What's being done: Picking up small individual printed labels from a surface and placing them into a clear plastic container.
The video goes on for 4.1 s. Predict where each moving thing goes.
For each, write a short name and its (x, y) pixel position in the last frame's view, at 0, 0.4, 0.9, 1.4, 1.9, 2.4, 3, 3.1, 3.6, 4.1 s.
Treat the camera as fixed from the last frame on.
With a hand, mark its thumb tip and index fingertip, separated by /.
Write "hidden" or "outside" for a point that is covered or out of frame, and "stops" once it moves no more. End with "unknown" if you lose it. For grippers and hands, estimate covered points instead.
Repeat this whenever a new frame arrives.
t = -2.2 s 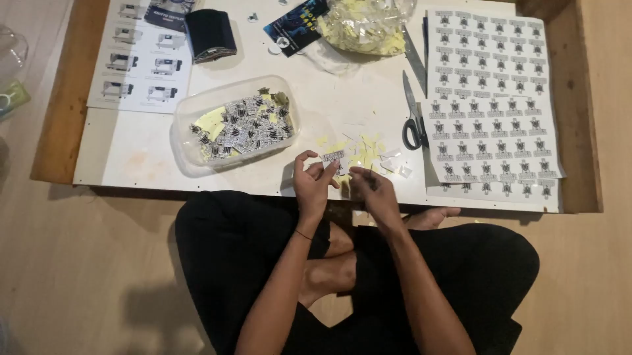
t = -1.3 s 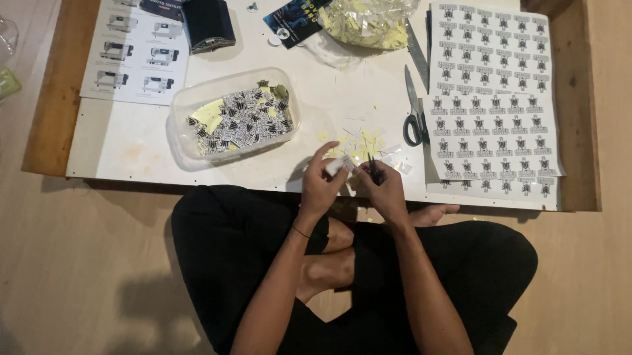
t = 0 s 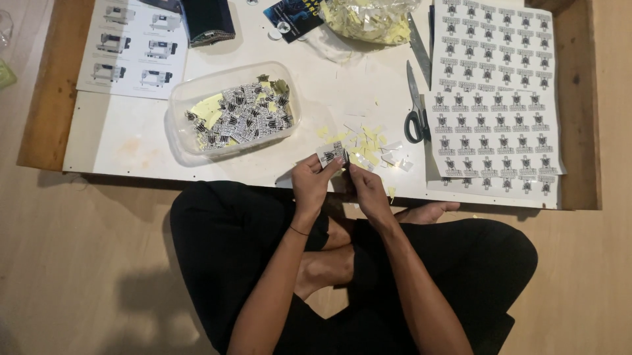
small printed label: (331, 155) (331, 154) (332, 155) (329, 154) (355, 167) (335, 153) (343, 167) (343, 172) (331, 159) (334, 163)
small black thread snips: (348, 168) (347, 169) (346, 168) (359, 166) (384, 161) (362, 167) (367, 165) (368, 164) (350, 169) (351, 166)
left hand: (343, 161)/(336, 154) (340, 159)/(334, 154) (342, 159)/(337, 157) (342, 159)/(336, 161) (348, 166)/(345, 162) (335, 159)/(329, 148) (351, 169)/(340, 158) (352, 175)/(344, 159) (332, 160)/(326, 145) (337, 163)/(332, 154)
right hand: (353, 167)/(341, 185) (349, 166)/(338, 186) (348, 166)/(341, 190) (366, 159)/(348, 166) (371, 162)/(370, 162) (368, 163)/(353, 166) (355, 166)/(353, 166) (356, 165)/(354, 163) (355, 169)/(345, 185) (359, 169)/(346, 173)

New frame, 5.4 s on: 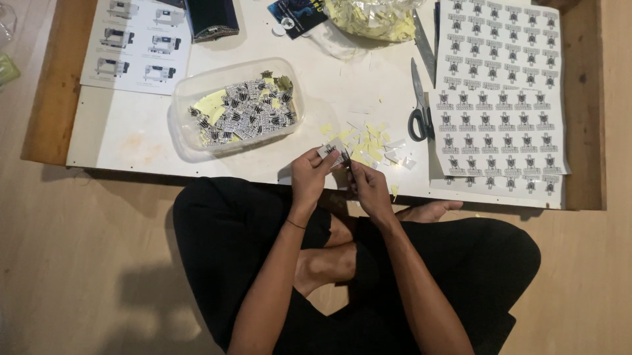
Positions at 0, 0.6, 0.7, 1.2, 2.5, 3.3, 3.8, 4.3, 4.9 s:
small printed label: (333, 152) (333, 152) (333, 153) (332, 154) (336, 158) (339, 161) (341, 165) (344, 148) (343, 145)
small black thread snips: (349, 164) (349, 164) (349, 165) (348, 164) (350, 163) (351, 162) (368, 161) (367, 162) (346, 166)
left hand: (337, 152)/(332, 146) (338, 153)/(334, 147) (338, 153)/(334, 146) (338, 153)/(333, 148) (342, 157)/(339, 155) (346, 163)/(342, 166) (348, 165)/(344, 169) (337, 156)/(335, 152) (336, 154)/(332, 150)
right hand: (355, 164)/(342, 174) (354, 164)/(344, 180) (354, 163)/(346, 182) (352, 164)/(349, 186) (353, 163)/(350, 188) (354, 162)/(346, 183) (358, 165)/(354, 165) (374, 155)/(357, 169) (349, 166)/(342, 184)

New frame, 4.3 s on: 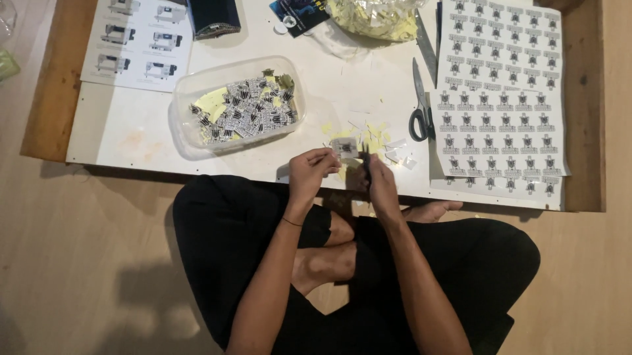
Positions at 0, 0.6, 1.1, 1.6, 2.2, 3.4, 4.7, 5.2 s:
small printed label: (344, 148) (343, 145) (345, 144) (332, 144) (335, 143) (339, 152) stops
small black thread snips: (366, 162) (346, 166) (346, 165) (348, 166) (350, 164) (349, 165) (352, 170) (351, 173)
left hand: (337, 156)/(335, 151) (336, 154)/(332, 150) (338, 154)/(334, 150) (324, 150)/(323, 153) (328, 152)/(328, 154) (335, 162)/(327, 138) (334, 158)/(330, 146) (336, 159)/(331, 147)
right hand: (374, 155)/(357, 169) (349, 166)/(342, 184) (348, 164)/(346, 187) (349, 166)/(342, 185) (352, 164)/(349, 185) (348, 165)/(344, 184) (352, 165)/(353, 184) (350, 168)/(353, 188)

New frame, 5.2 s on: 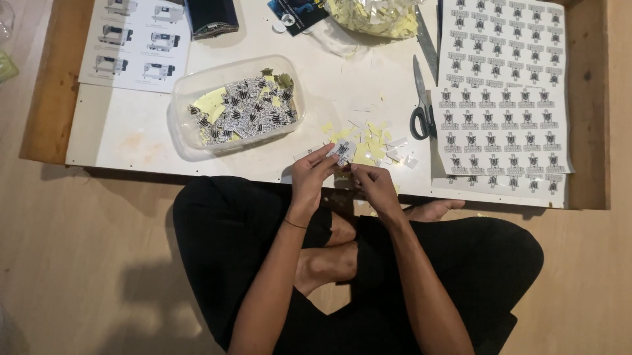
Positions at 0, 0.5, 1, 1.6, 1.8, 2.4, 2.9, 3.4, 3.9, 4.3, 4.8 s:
small printed label: (343, 151) (340, 150) (340, 152) (341, 152) (341, 153) (340, 157) (341, 161) (342, 161) (344, 163) stops
right hand: (352, 166)/(354, 186) (354, 165)/(348, 182) (351, 163)/(349, 184) (352, 162)/(342, 178) (350, 161)/(346, 184) (350, 162)/(347, 187) (350, 163)/(346, 185) (350, 164)/(348, 188) (350, 166)/(351, 189) (349, 164)/(347, 188) (346, 162)/(342, 185)

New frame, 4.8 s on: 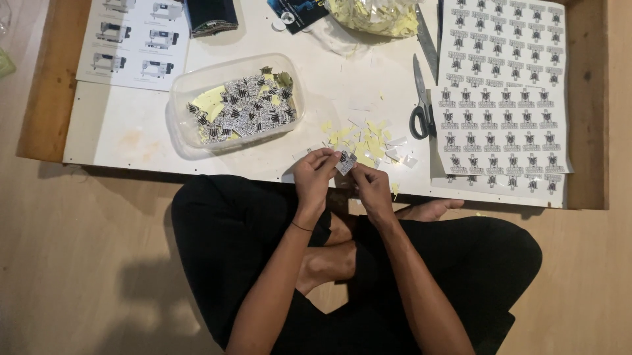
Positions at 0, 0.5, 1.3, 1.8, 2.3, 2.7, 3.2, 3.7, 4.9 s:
small printed label: (346, 163) (347, 164) (348, 167) (347, 169) (346, 167) (341, 170) (341, 167) (338, 151) (335, 150)
right hand: (346, 160)/(342, 184) (352, 163)/(344, 180) (353, 163)/(352, 185) (356, 165)/(344, 178) (354, 165)/(345, 177) (356, 162)/(351, 182) (351, 169)/(353, 166) (351, 169)/(354, 162) (356, 158)/(339, 163)

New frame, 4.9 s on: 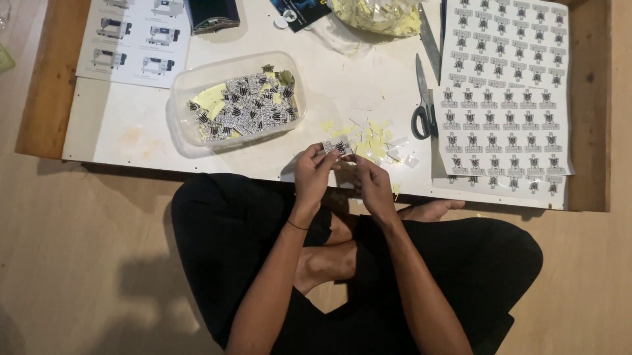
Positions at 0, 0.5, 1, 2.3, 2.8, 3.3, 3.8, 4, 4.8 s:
small black thread snips: (353, 166) (351, 162) (351, 162) (369, 163) (344, 166) stops
right hand: (359, 158)/(341, 163) (357, 158)/(344, 175) (354, 157)/(352, 187) (354, 161)/(352, 161) (349, 162)/(337, 175) (346, 158)/(348, 186) (342, 164)/(344, 190) (348, 160)/(343, 182) (345, 162)/(352, 191)

